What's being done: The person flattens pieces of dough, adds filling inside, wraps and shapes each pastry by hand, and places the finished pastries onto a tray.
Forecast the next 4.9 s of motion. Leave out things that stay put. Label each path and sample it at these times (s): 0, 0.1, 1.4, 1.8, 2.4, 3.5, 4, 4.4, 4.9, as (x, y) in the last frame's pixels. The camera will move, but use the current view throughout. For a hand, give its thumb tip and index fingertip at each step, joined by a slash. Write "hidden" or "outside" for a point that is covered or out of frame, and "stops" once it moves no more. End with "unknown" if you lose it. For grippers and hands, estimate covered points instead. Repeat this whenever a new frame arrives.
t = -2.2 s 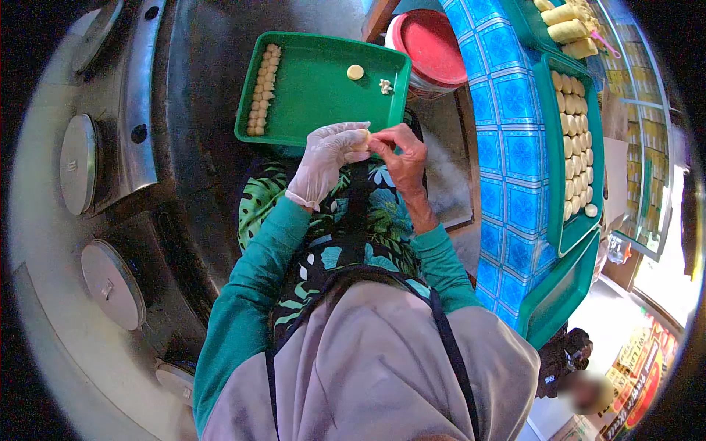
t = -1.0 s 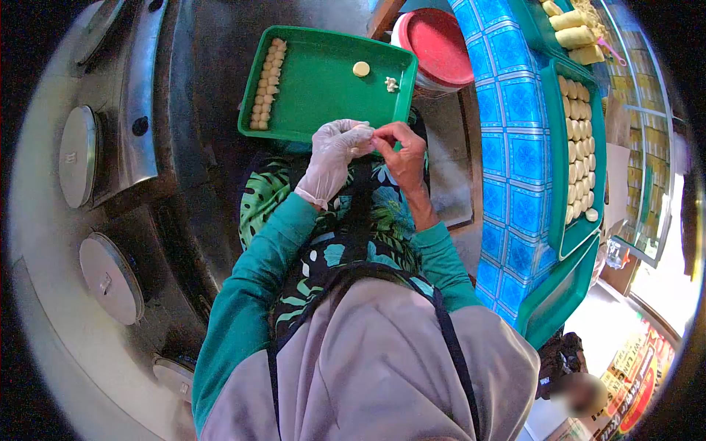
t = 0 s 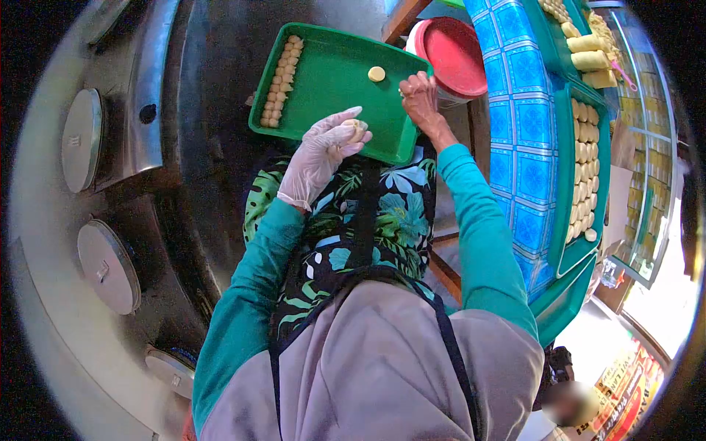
round filled pastry: (354, 130) (356, 130) (356, 128) (380, 120) (373, 130) (409, 137) (596, 256) (586, 239) (586, 237)
left hand: (350, 124)/(357, 114) (352, 125)/(359, 112) (340, 110)/(364, 105) (364, 106)/(381, 93) (381, 125)/(387, 117) (425, 141)/(432, 129) (361, 101)/(387, 95) (316, 98)/(341, 92) (255, 99)/(295, 89)
right hand: (403, 94)/(404, 93) (405, 95)/(405, 95) (361, 152)/(360, 127) (434, 115)/(417, 76) (379, 156)/(413, 113) (424, 152)/(426, 137) (601, 264)/(612, 256) (591, 238)/(595, 238) (590, 243)/(596, 240)

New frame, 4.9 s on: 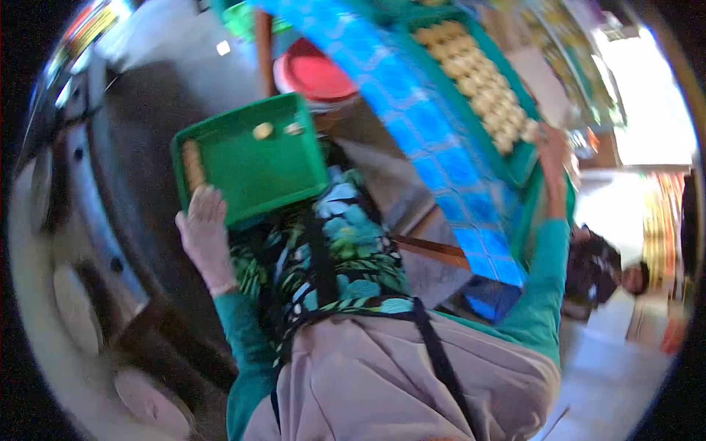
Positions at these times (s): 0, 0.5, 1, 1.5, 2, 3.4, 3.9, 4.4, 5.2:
piece of wrapper dough: (190, 148) (190, 148) (196, 146) (189, 140) (242, 180) hidden (247, 178) (247, 180) (237, 189)
left hand: (177, 215)/(202, 188) (171, 236)/(184, 246) (168, 242)/(183, 244) (171, 237)/(184, 239) (252, 199)/(236, 179) (251, 206)/(250, 203) (270, 194)/(250, 179) (255, 193)/(242, 178) (250, 205)/(244, 196)
right hand: (536, 133)/(540, 126) (267, 156)/(261, 147) (199, 145)/(202, 141) (196, 130)/(197, 131) (254, 170)/(248, 169) (222, 166)/(197, 167) (285, 177)/(259, 179) (261, 167)/(247, 168) (221, 162)/(196, 160)

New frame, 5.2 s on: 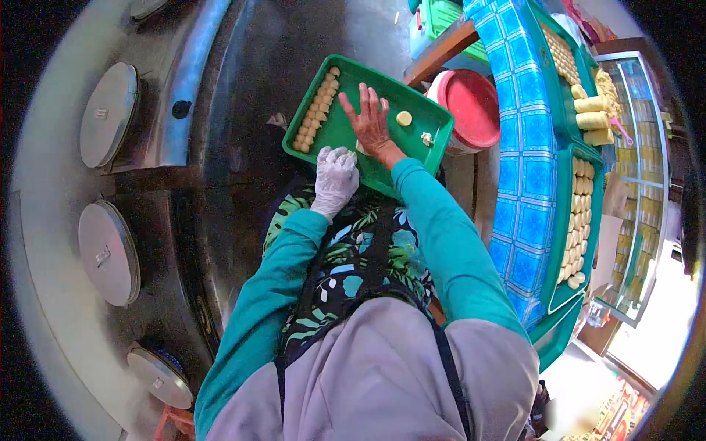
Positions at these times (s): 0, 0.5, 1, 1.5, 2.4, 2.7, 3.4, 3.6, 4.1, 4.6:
piece of wrapper dough: (360, 147) (370, 144) (369, 143) (369, 140) (367, 141) (367, 144) (368, 142) (371, 143) (375, 146) (376, 147)
yellow filling disc: (404, 118) (404, 118) (404, 118) (402, 118) (371, 141) (369, 141) (369, 141) (370, 141) (374, 146) hidden
left hand: (354, 166)/(355, 156) (368, 165)/(360, 138) (376, 171)/(371, 144) (384, 162)/(379, 134) (365, 145)/(357, 145) (354, 142)/(348, 139) (358, 148)/(359, 148) (358, 136)/(362, 136) (371, 137)/(374, 133) (375, 143)/(373, 137)
right hand: (357, 112)/(342, 92) (387, 148)/(374, 134) (396, 164)/(381, 143) (401, 121)/(405, 104) (378, 142)/(378, 133) (371, 142)/(371, 136) (371, 139)/(371, 137) (374, 136)/(373, 136) (393, 133)/(388, 135) (377, 162)/(379, 157)

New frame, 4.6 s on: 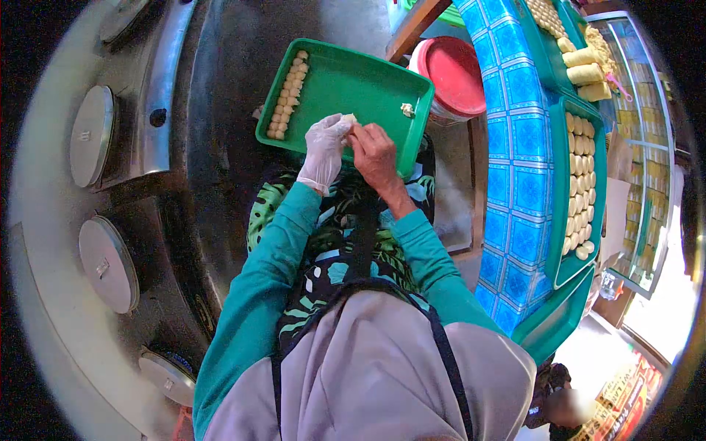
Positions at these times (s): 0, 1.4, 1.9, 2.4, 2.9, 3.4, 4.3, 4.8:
piece of wrapper dough: (349, 123) (367, 157) (371, 156) (365, 157) (363, 158) (373, 159) (370, 147) (375, 147)
left hand: (346, 120)/(346, 114) (367, 139)/(369, 132) (375, 143)/(377, 136) (365, 140)/(374, 136) (365, 142)/(378, 140) (369, 150)/(377, 144) (367, 144)/(370, 136) (369, 144)/(372, 133)
right hand: (351, 139)/(352, 134) (382, 152)/(373, 144) (395, 148)/(372, 139) (398, 141)/(366, 139) (396, 139)/(361, 139) (397, 136)/(373, 131) (378, 150)/(384, 146) (375, 154)/(376, 135)

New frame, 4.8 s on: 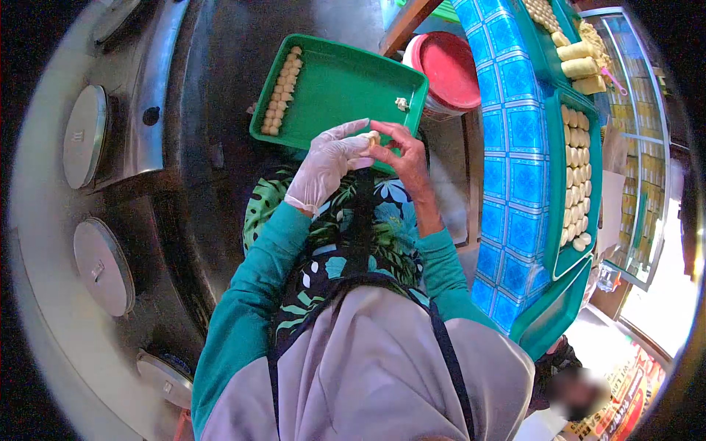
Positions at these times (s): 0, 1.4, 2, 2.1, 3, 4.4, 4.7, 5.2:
piece of wrapper dough: (371, 140) (373, 148) (369, 146) (369, 146) (371, 154) (358, 122) (365, 128) (374, 143)
left hand: (364, 138)/(368, 126) (374, 139)/(377, 134) (374, 145)/(379, 134) (373, 146)/(378, 138) (374, 145)/(378, 143) (355, 115)/(361, 107) (358, 123)/(367, 110) (377, 143)/(381, 127)
right hand: (371, 147)/(372, 128) (381, 153)/(385, 142) (377, 155)/(382, 143) (379, 155)/(382, 143) (385, 153)/(386, 149) (404, 100)/(404, 99) (401, 112)/(398, 105) (390, 143)/(390, 139)

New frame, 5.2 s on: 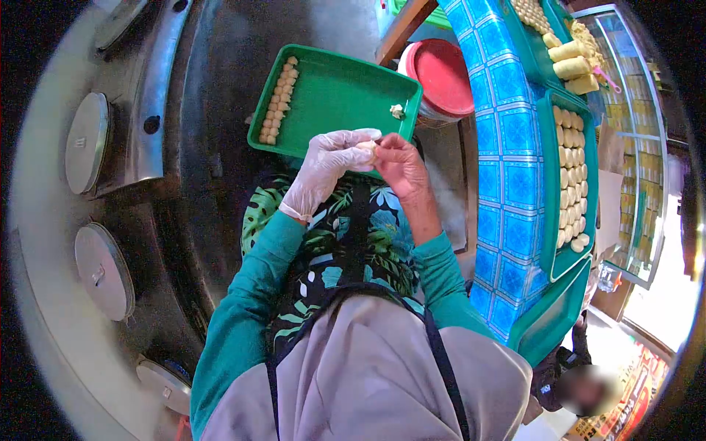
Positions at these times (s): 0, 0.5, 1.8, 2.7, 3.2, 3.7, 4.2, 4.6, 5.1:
piece of wrapper dough: (367, 150) (363, 146) (365, 148) (372, 146) (374, 142) (375, 153) (383, 151) (386, 143) (395, 151)
left hand: (369, 150)/(374, 134) (370, 149)/(368, 123) (365, 135)/(368, 126) (359, 128)/(373, 125) (381, 137)/(388, 128) (370, 136)/(382, 130) (369, 130)/(387, 131) (368, 128)/(386, 120) (380, 137)/(396, 130)
right hand: (383, 149)/(383, 146) (375, 137)/(371, 133) (364, 163)/(391, 130) (370, 160)/(404, 121) (386, 159)/(414, 123) (388, 162)/(416, 127) (381, 163)/(418, 122) (380, 164)/(412, 130) (386, 158)/(408, 119)

